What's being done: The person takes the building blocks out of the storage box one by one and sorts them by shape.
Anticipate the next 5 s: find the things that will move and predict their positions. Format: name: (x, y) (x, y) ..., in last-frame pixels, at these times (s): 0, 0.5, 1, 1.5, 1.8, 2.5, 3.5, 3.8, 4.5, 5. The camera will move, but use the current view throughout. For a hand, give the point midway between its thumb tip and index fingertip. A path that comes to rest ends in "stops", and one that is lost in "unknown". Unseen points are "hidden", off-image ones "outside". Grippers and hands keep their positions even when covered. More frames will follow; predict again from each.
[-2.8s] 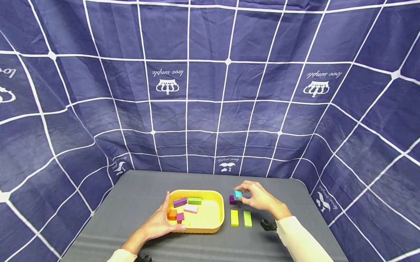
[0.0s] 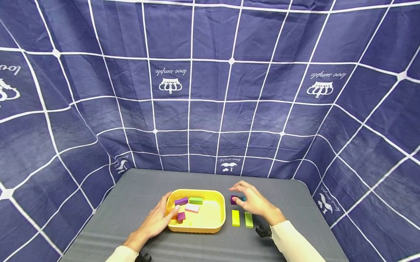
yellow cube block: (187, 223) (187, 223) (187, 223) (187, 223) (187, 223) (188, 222) (194, 214) (199, 211) (212, 202) (225, 197)
right hand: (229, 198) (211, 202) (194, 212) (183, 223) (182, 228) (184, 228) (190, 219) (194, 214) (209, 206) (222, 201)

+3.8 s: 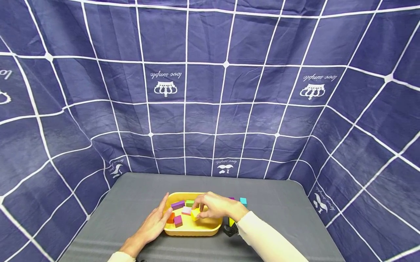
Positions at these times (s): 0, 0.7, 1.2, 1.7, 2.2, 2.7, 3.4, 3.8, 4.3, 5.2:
yellow cube block: (196, 214) (209, 205) (222, 199) (234, 196) (245, 194) (254, 199) (256, 201) stops
right hand: (191, 217) (205, 208) (219, 203) (233, 199) (244, 196) (253, 201) (254, 205) (254, 206) (254, 201) (233, 198)

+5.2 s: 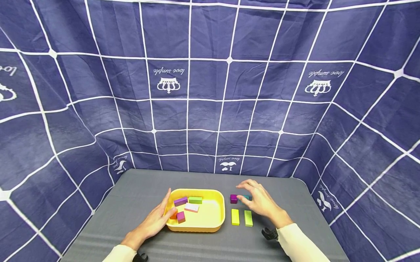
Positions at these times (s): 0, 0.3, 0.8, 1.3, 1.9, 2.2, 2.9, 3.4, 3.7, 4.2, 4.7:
pink rectangular block: (192, 207) (192, 207) (192, 207) (192, 207) (191, 212) (192, 213) (193, 210) (197, 208) (202, 207) (214, 206) (225, 209)
right hand: (235, 196) (223, 196) (200, 201) (189, 211) (186, 216) (188, 218) (189, 215) (192, 212) (196, 211) (209, 210) (220, 212)

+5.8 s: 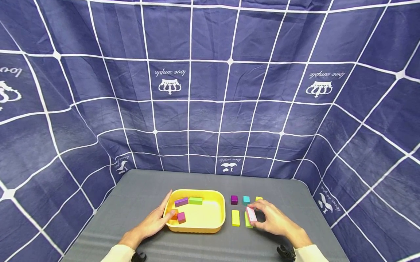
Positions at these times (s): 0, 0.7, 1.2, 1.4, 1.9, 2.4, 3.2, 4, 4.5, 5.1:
pink rectangular block: (251, 215) (261, 219) stops
right hand: (248, 219) (257, 223) (259, 225) (258, 226) (257, 223) (255, 216) (225, 208) (191, 206) (176, 218) (176, 223)

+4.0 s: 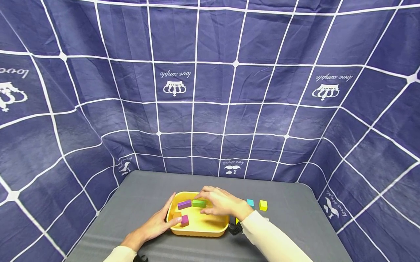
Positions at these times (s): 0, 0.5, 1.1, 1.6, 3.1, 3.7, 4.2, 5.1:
magenta cube block: (184, 221) (184, 221) (185, 220) (187, 218) (229, 201) (254, 194) (269, 195) (276, 205)
right hand: (194, 209) (180, 220) (179, 226) (181, 224) (227, 204) (254, 196) (268, 198) (275, 209)

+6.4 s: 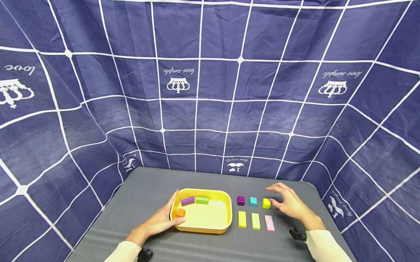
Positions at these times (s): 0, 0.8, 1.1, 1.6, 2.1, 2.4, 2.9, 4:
right hand: (267, 198) (224, 197) (209, 198) (197, 204) (195, 208) (195, 208) (194, 207) (205, 204)

